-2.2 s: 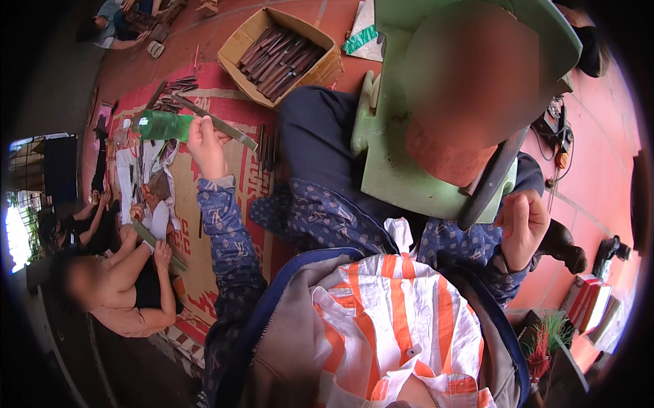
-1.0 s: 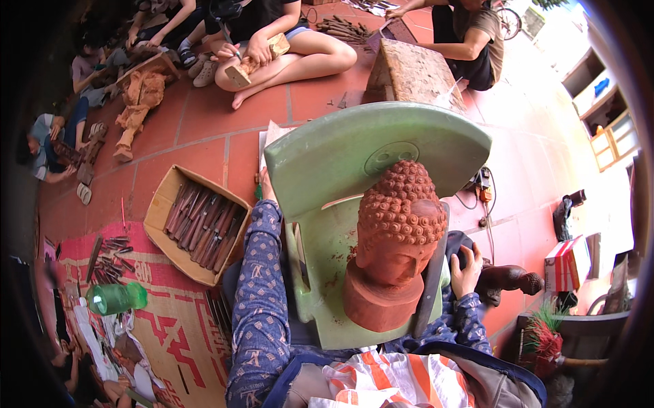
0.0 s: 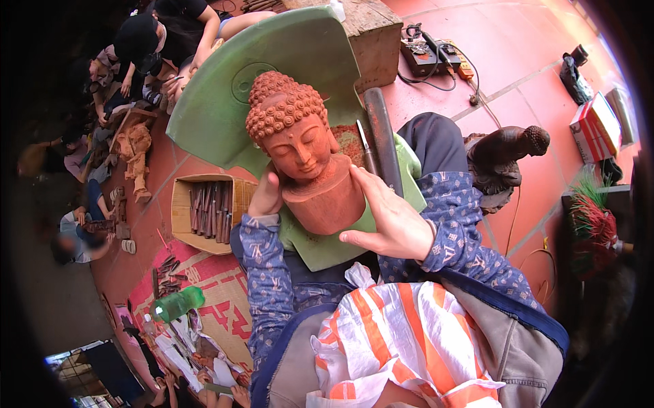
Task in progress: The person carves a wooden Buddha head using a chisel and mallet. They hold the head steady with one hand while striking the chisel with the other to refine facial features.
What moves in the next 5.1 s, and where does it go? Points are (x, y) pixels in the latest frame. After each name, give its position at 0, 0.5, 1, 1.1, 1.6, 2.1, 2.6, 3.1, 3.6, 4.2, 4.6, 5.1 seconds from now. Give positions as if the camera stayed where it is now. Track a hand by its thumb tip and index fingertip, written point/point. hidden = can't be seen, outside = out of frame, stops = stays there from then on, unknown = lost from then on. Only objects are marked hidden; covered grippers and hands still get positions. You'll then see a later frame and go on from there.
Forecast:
carved wooden Buddha head: (304, 153) (301, 150) (297, 171) (292, 174) (290, 171) (298, 151) (302, 152) stops
left hand: (270, 173)/(288, 144) (278, 151)/(284, 138) (318, 208)/(256, 162) (325, 218)/(245, 169) (321, 232)/(240, 174) (303, 170)/(283, 144) (302, 168)/(287, 136) (298, 168)/(293, 135) (304, 195)/(253, 163) (300, 199)/(281, 191) (311, 203)/(274, 182) (211, 201)/(196, 192)
right hand: (347, 237)/(359, 167) (320, 227)/(360, 151) (340, 218)/(313, 188) (347, 227)/(308, 189) (347, 214)/(308, 182) (333, 218)/(352, 149) (344, 228)/(350, 161) (345, 233)/(346, 167) (405, 173)/(404, 164) (439, 137)/(435, 129) (427, 139)/(420, 133) (445, 132)/(454, 108)

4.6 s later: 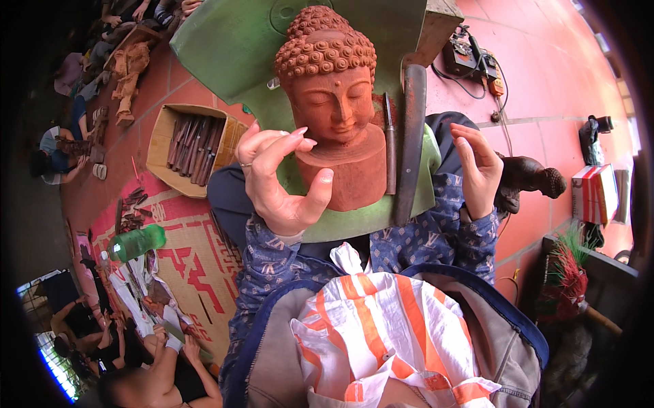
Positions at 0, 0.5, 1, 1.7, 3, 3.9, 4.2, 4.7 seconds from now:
left hand: (331, 169)/(298, 132) (203, 136)/(187, 121) (335, 171)/(263, 105) (347, 166)/(293, 105) (354, 172)/(286, 109) (209, 153)/(203, 143) (212, 153)/(207, 142) (217, 149)/(210, 139)
right hand: (459, 140)/(454, 131) (467, 138)/(483, 119) (453, 127)/(464, 114) (446, 114)/(442, 107) (439, 114)/(437, 109) (443, 114)/(437, 114) (443, 114)/(437, 114) (446, 113)/(441, 111)

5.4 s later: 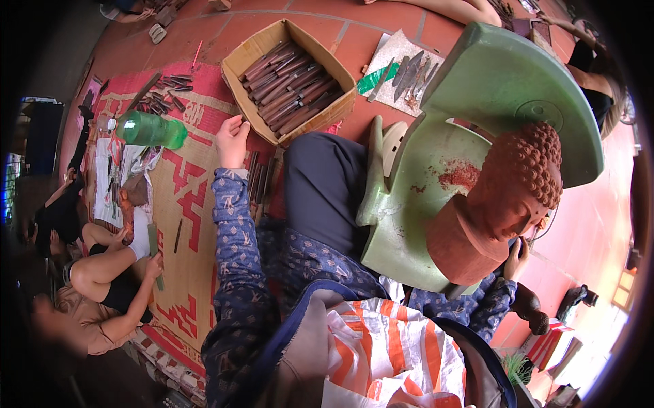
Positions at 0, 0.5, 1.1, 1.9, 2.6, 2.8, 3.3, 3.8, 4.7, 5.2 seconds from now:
wooden-handled chisel: hidden hidden hidden hidden (459, 270) (480, 318) (489, 311) (507, 296) (482, 286) (481, 286)
left hand: (247, 121)/(241, 114) (284, 110)/(281, 102) (283, 106)/(280, 105) (322, 104)/(319, 99) (452, 210)/(459, 202) (485, 266)/(484, 259) (491, 226)/(490, 181) (504, 231)/(485, 117) (504, 238)/(473, 113) (501, 237)/(477, 117)
right hand: (519, 239)/(522, 236) (522, 242)/(522, 239) (522, 243)/(522, 242) (522, 241)/(522, 241) (495, 281)/(526, 269) (442, 340)/(478, 302) (466, 327)/(478, 292) (500, 299)/(499, 273) (463, 275)/(474, 270) (465, 271)/(473, 269)

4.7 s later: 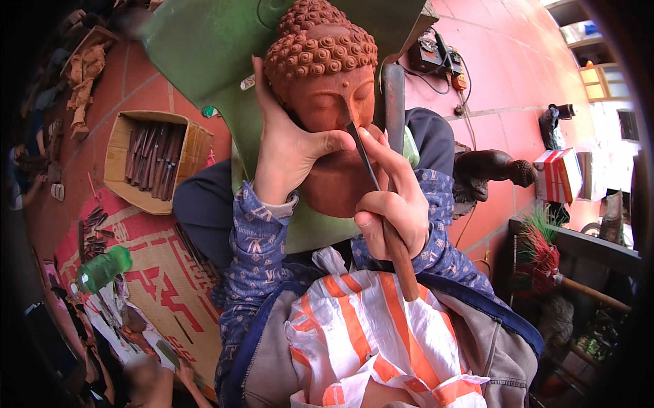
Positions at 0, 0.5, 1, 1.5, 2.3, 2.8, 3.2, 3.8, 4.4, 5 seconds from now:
left hand: (363, 146)/(253, 63) (360, 147)/(260, 61) (362, 147)/(269, 58) (357, 142)/(265, 61) (351, 144)/(269, 63) (349, 140)/(273, 69) (352, 137)/(275, 65) stops
right hand: (347, 218)/(360, 202) (343, 214)/(355, 203) (342, 209)/(355, 201) (343, 207)/(354, 203) (347, 200)/(361, 193) (343, 203)/(358, 198) (345, 200)/(359, 196) stops

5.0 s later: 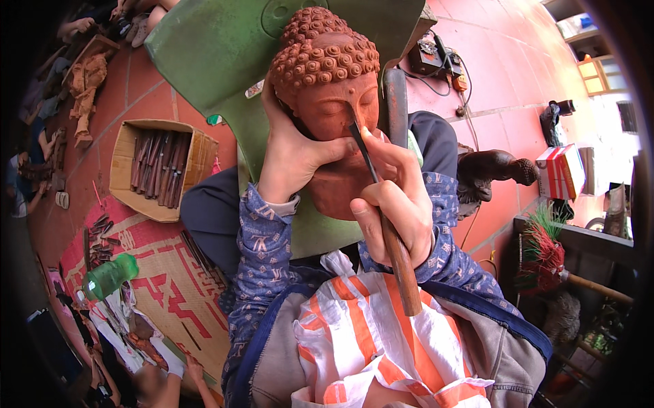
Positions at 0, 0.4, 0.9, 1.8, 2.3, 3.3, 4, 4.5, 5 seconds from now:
wooden-handled chisel: (386, 218) (385, 220) (392, 212) (392, 213) (391, 215) (395, 209) (399, 206) (416, 186) (408, 203)
left hand: (357, 142)/(277, 71) (359, 145)/(278, 72) (357, 144)/(276, 73) (373, 153)/(264, 93) (367, 150)/(267, 91) stops
right hand: (350, 201)/(363, 198) (351, 203)/(365, 199) (355, 201)/(373, 196) (353, 218)/(363, 199) (353, 209)/(365, 199) (358, 203)/(368, 198) (362, 200)/(371, 195) (379, 188)/(391, 180) (374, 204)/(385, 195)

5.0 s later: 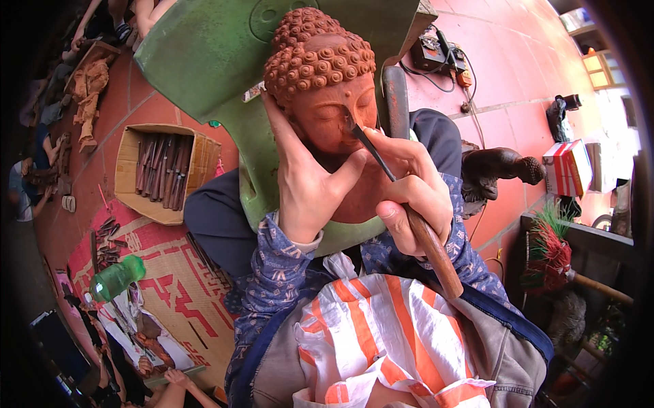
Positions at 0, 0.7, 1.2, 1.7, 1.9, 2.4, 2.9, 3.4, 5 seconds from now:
wooden-handled chisel: (407, 208) (398, 212) (399, 210) (403, 208) (405, 203) (431, 178) (451, 155) (424, 197) (460, 123)
right hand: (371, 210)/(383, 199) (361, 208)/(373, 201) (360, 206)/(374, 199) (366, 205)/(379, 199) (366, 205)/(382, 195) (392, 189)/(404, 173) (395, 171)/(403, 146) (386, 203)/(399, 188) (395, 143)/(418, 142)

